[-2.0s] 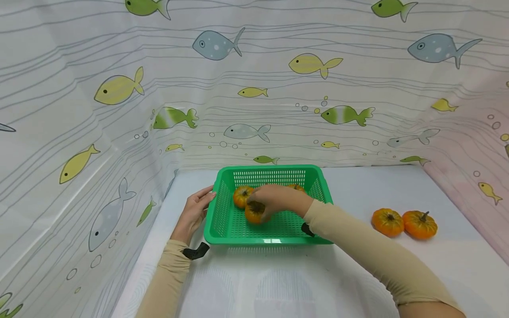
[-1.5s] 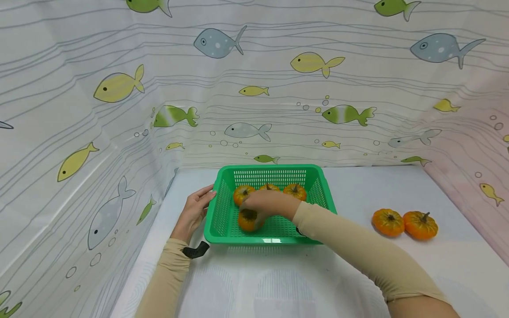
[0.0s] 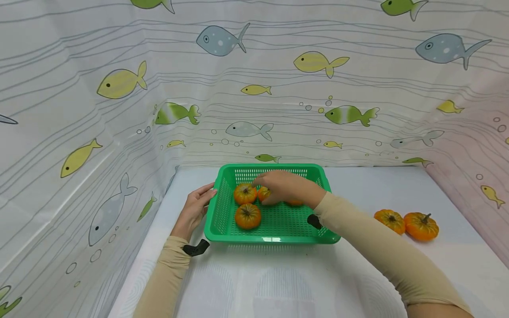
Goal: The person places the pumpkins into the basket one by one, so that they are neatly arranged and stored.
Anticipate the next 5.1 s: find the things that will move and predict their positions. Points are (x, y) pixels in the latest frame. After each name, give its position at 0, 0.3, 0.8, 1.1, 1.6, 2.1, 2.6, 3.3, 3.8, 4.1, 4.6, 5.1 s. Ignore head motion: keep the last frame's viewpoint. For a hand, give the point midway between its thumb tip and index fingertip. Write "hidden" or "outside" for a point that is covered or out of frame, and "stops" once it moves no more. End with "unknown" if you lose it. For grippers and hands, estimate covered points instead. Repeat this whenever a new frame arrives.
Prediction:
small orange pumpkin: (390, 222) (390, 222) (390, 222) (390, 222) (390, 222) (390, 222) (390, 222) (387, 222) (379, 215) (373, 209) (362, 202) (349, 191)
right hand: (252, 197) (268, 190) (299, 185) (315, 185) (338, 189) (364, 205) (381, 222) (380, 223) (372, 215) (366, 210) (355, 202) (342, 192)

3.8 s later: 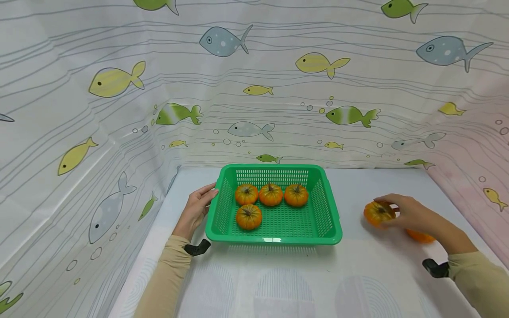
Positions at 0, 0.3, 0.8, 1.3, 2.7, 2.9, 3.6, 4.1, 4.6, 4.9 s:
small orange pumpkin: (379, 215) (374, 209) (362, 202) (349, 191) (288, 200) (283, 202) (271, 211) (270, 216) stops
right hand: (373, 215) (367, 210) (355, 203) (343, 192) (280, 203) (276, 204) (266, 215) (264, 218) (262, 218) (262, 211)

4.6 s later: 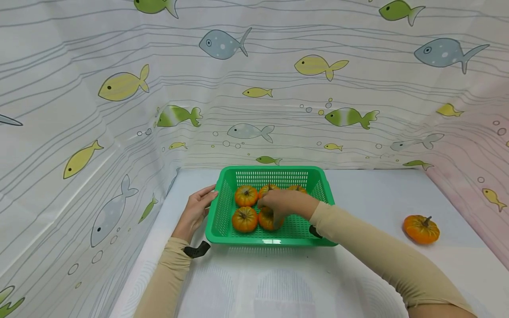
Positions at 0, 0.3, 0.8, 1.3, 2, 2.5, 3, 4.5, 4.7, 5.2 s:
small orange pumpkin: (421, 230) (421, 230) (421, 230) (421, 230) (421, 230) (421, 230) (421, 230) (411, 228) (405, 225) (389, 215)
right hand: (262, 220) (262, 213) (273, 197) (297, 194) (341, 192) (373, 201) (405, 209) (410, 225) (404, 223) (388, 214)

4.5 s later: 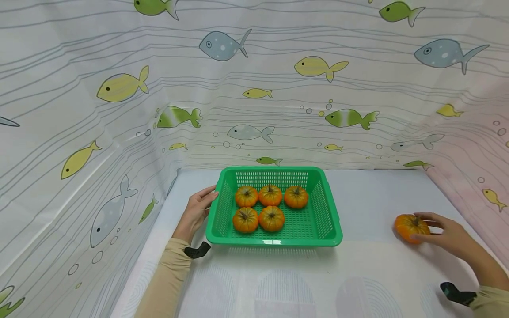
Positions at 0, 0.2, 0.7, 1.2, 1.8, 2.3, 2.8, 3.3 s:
small orange pumpkin: (412, 229) (407, 226) (391, 216) (374, 207) (350, 195) (327, 196) (310, 203) (300, 212)
right hand: (411, 226) (405, 223) (389, 215) (370, 207) (345, 195) (323, 198) (304, 206) (295, 217)

